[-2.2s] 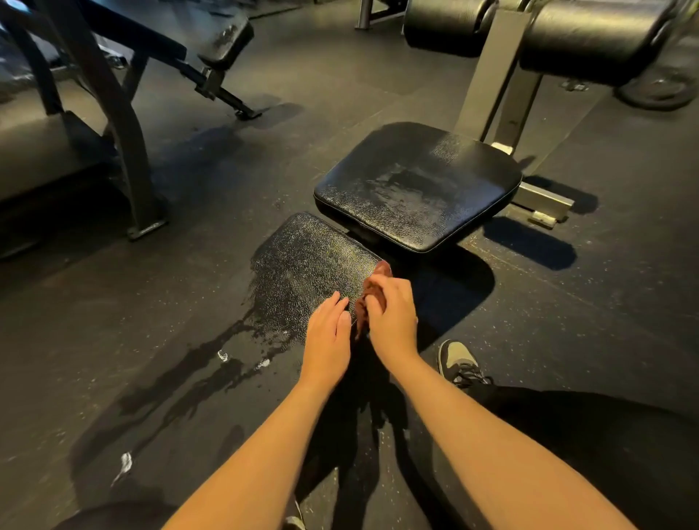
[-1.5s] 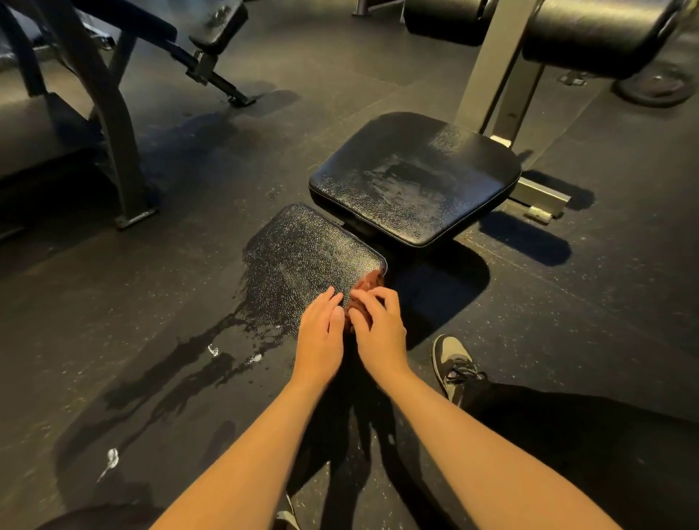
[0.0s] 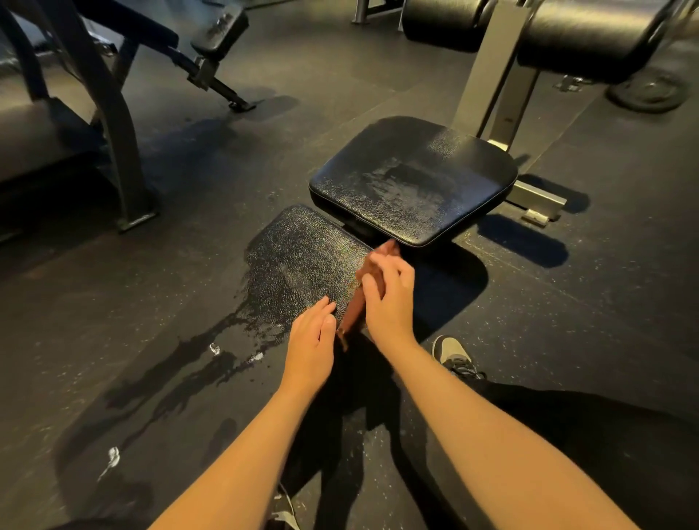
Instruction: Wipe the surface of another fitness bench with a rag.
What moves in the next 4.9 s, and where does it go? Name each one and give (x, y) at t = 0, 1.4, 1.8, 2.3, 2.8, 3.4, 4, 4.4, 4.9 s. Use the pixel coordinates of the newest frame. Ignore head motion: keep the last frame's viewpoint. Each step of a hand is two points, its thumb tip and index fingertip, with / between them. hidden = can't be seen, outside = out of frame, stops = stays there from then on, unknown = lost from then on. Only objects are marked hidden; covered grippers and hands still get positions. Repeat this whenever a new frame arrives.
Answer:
reddish-brown rag: (366, 284) (351, 318) (358, 307) (343, 323) (318, 365) (316, 364) (284, 337) (269, 341) (273, 347)
left hand: (329, 316)/(334, 303) (327, 327)/(333, 314) (310, 342)/(315, 330) (301, 361)/(306, 349) (295, 381)/(301, 359) (304, 372)/(301, 342) (248, 374)/(251, 354) (231, 388)/(235, 367) (238, 408)/(240, 382)
right hand: (370, 276)/(369, 259) (350, 325)/(356, 300) (361, 313)/(368, 289) (356, 319)/(359, 297) (318, 363)/(312, 346) (309, 364)/(301, 347) (294, 330)/(292, 312) (267, 369)/(261, 345) (271, 358)/(275, 336)

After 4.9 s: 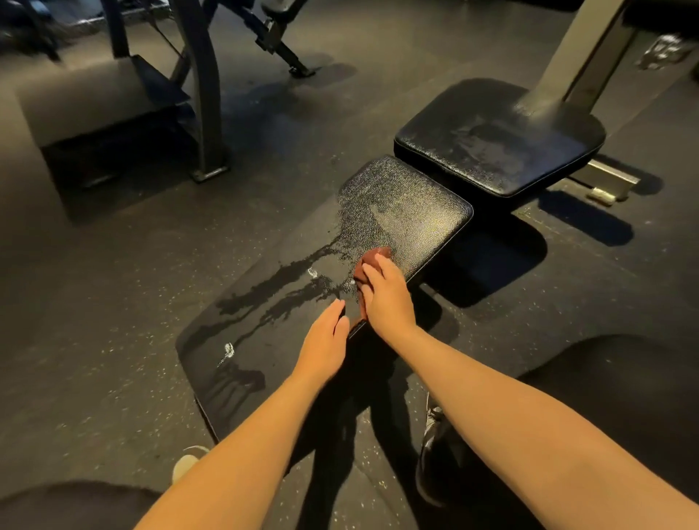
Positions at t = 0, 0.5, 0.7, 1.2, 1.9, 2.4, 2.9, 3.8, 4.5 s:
reddish-brown rag: (368, 273) (360, 259) (349, 276) (348, 272) (364, 277) (381, 290) (376, 272) (349, 210) (334, 221)
left hand: (342, 317)/(338, 300) (333, 291)/(336, 281) (334, 290)/(342, 285) (329, 287)/(340, 281) (333, 288)/(339, 278) (344, 292)/(347, 281) (325, 275)/(327, 262) (317, 231)/(313, 213) (306, 228)/(305, 211)
right hand: (367, 281)/(369, 264) (351, 272)/(354, 264) (348, 296)/(342, 285) (349, 285)/(343, 274) (372, 265)/(369, 257) (387, 287)/(390, 272) (372, 270)/(371, 248) (344, 204)/(354, 188) (315, 217)/(313, 209)

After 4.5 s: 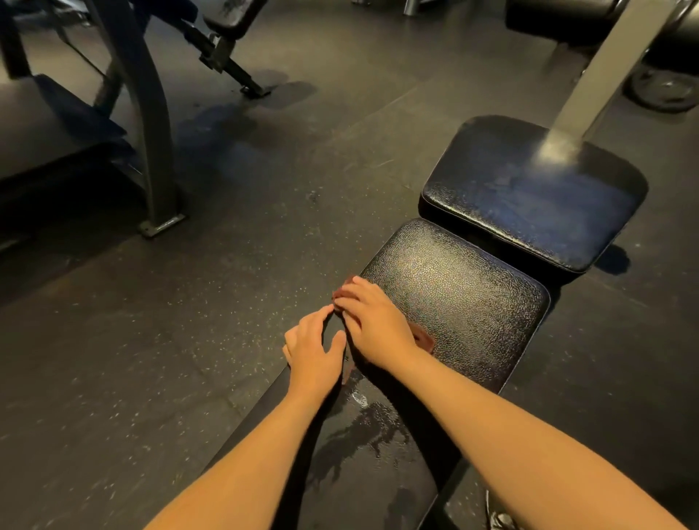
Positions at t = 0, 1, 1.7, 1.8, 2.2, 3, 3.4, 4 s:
reddish-brown rag: (374, 317) (358, 328) (367, 357) (366, 356) (358, 360) (349, 342) (347, 341) (360, 392)
left hand: (338, 331)/(331, 305) (341, 348)/(333, 316) (331, 365)/(323, 331) (332, 365)/(323, 331) (324, 378)/(316, 343) (320, 376)/(310, 341) (325, 384)/(314, 346) (360, 400)/(353, 365)
right hand: (348, 314)/(341, 301) (358, 343)/(348, 317) (346, 364)/(334, 337) (346, 363)/(332, 337) (334, 370)/(319, 343) (326, 350)/(320, 326) (343, 364)/(337, 336) (381, 383)/(374, 353)

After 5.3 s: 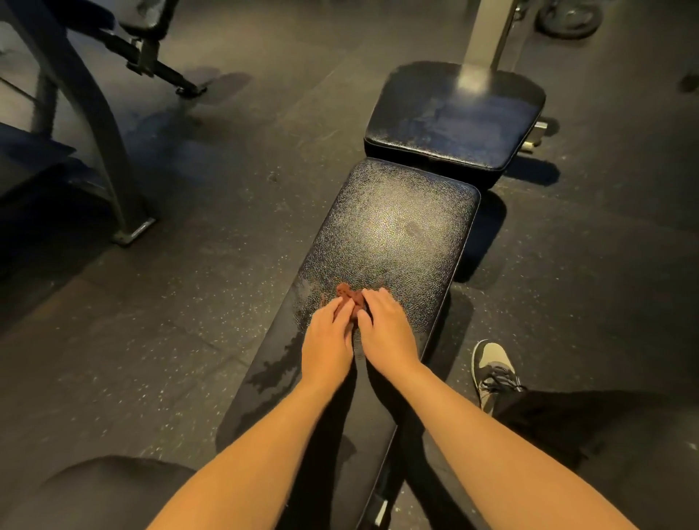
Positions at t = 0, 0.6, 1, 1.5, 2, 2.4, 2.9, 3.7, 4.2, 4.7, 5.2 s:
reddish-brown rag: (348, 303) (327, 305) (319, 303) (311, 291) (333, 309) (350, 318) (374, 333) (431, 327) (420, 309) (419, 329) (411, 358)
left hand: (348, 328)/(348, 303) (324, 322)/(322, 299) (311, 316)/(311, 293) (301, 307)/(308, 284) (336, 318)/(334, 294) (361, 331)/(355, 306) (384, 342)/(381, 319) (384, 363)/(384, 341) (391, 363)/(391, 342) (381, 361)/(380, 340) (380, 363)/(381, 341)
right hand: (361, 308)/(361, 296) (359, 314)/(360, 292) (354, 314)/(355, 291) (341, 304)/(343, 281) (358, 311)/(360, 293) (394, 326)/(397, 302) (407, 347)/(414, 325) (423, 346)/(421, 317) (419, 318)/(408, 300) (432, 325)/(432, 298) (423, 359)/(416, 346)

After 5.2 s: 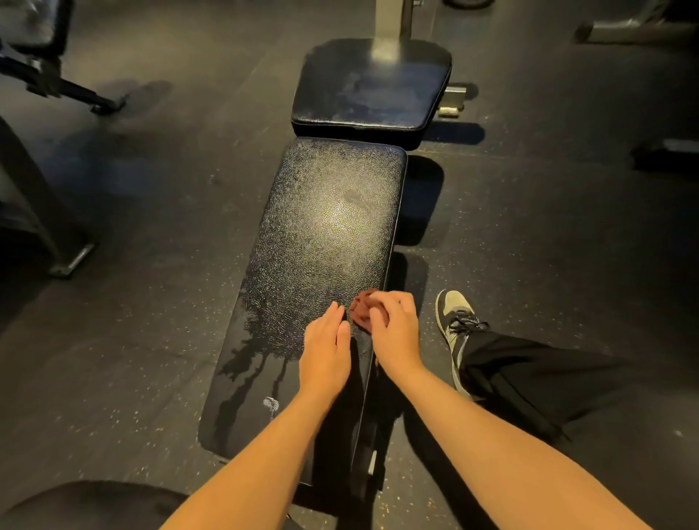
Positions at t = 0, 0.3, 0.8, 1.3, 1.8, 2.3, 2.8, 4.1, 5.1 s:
reddish-brown rag: (368, 311) (368, 293) (371, 313) (361, 349) (359, 340) (363, 344) (352, 336) (357, 339) (347, 360)
left hand: (341, 322)/(339, 304) (340, 324)/(341, 308) (346, 345)/(343, 329) (343, 357)/(343, 337) (342, 358)/(344, 338) (339, 373)/(338, 353) (326, 377)/(326, 356) (326, 354)/(333, 342) (323, 370)/(331, 348)
right hand: (378, 309)/(371, 300) (373, 294)/(365, 287) (375, 315)/(371, 303) (367, 351)/(360, 340) (363, 351)/(359, 337) (373, 352)/(367, 336) (365, 340)/(357, 326) (367, 344)/(363, 329) (349, 376)/(352, 355)

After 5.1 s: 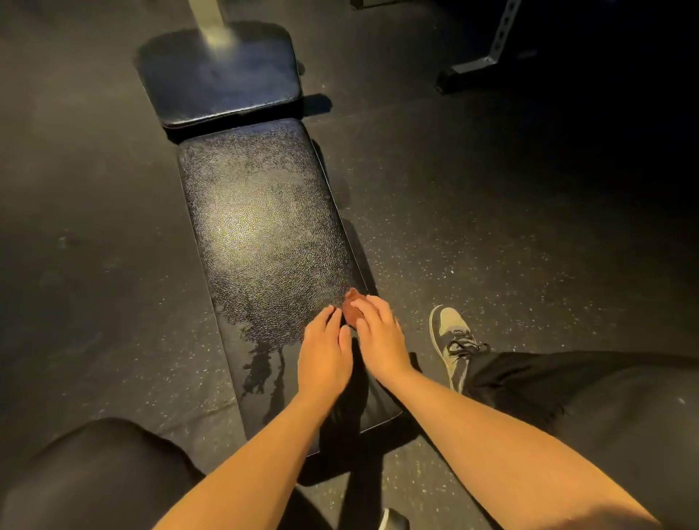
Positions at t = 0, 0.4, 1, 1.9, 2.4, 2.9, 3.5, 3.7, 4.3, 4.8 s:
reddish-brown rag: (354, 309) (355, 296) (377, 353) (314, 335) (333, 314) (297, 297) (221, 310) (230, 341) (246, 340) (286, 346)
left hand: (343, 325)/(336, 307) (346, 331)/(339, 313) (356, 363)/(361, 342) (313, 347)/(319, 326) (279, 343)/(280, 324) (250, 349)/(247, 329) (213, 358)/(221, 342) (213, 371)/(228, 354) (234, 366)/(239, 342) (266, 366)/(271, 347)
right hand: (364, 319)/(354, 304) (365, 306)/(357, 288) (385, 366)/(379, 343) (317, 344)/(317, 318) (325, 327)/(325, 296) (295, 312)/(293, 290) (228, 333)/(215, 317) (236, 372)/(223, 352) (257, 373)/(241, 347) (279, 365)/(278, 345)

